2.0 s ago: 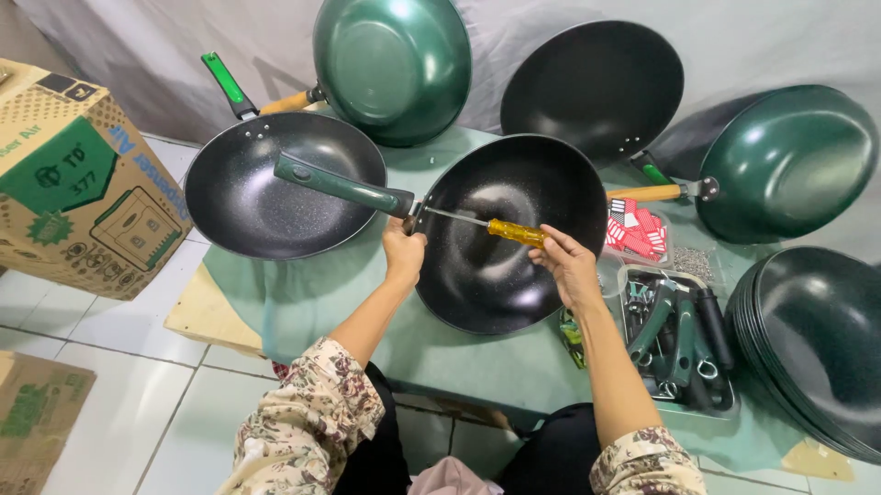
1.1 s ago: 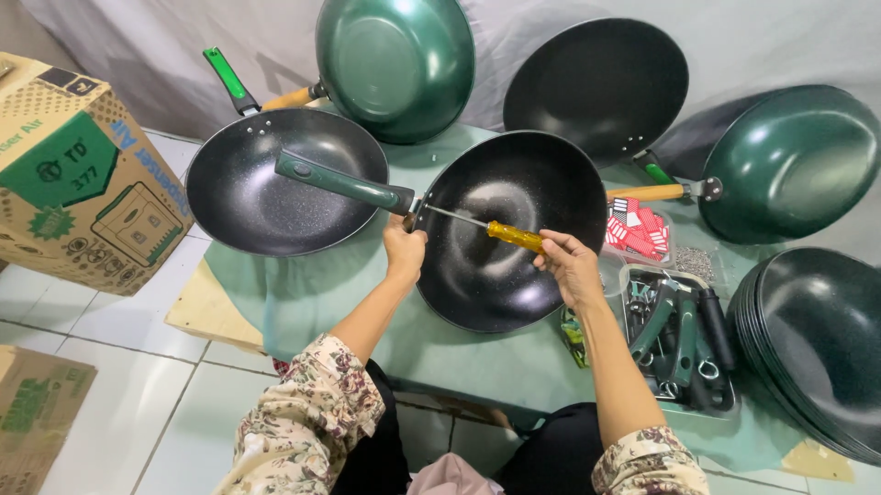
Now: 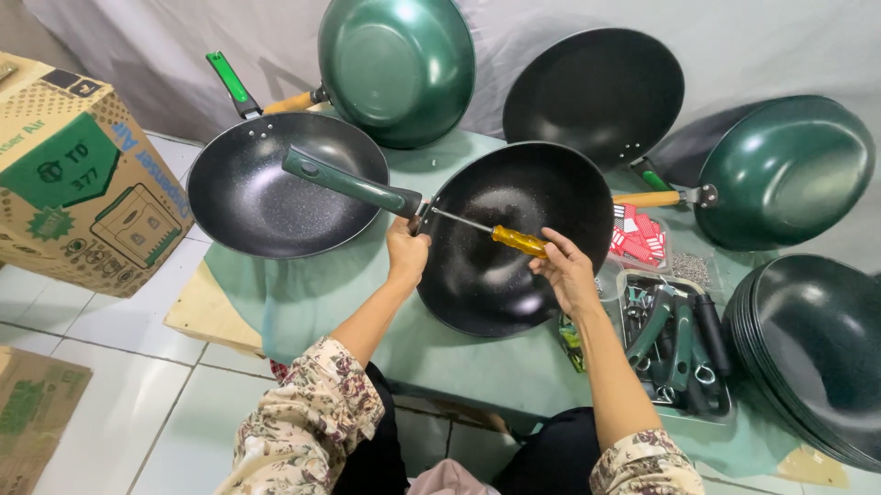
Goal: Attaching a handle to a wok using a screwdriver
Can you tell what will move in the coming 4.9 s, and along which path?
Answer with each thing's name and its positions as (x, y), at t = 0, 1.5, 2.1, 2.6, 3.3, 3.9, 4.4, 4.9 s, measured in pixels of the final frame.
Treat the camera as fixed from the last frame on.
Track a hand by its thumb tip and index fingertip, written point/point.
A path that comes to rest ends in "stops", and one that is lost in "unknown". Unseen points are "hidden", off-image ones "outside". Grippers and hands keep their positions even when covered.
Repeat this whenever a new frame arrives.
right hand: (548, 243)/(544, 229) (546, 246)/(538, 243) (547, 246)/(537, 245) (542, 248)/(532, 248) (542, 247)/(538, 236) stops

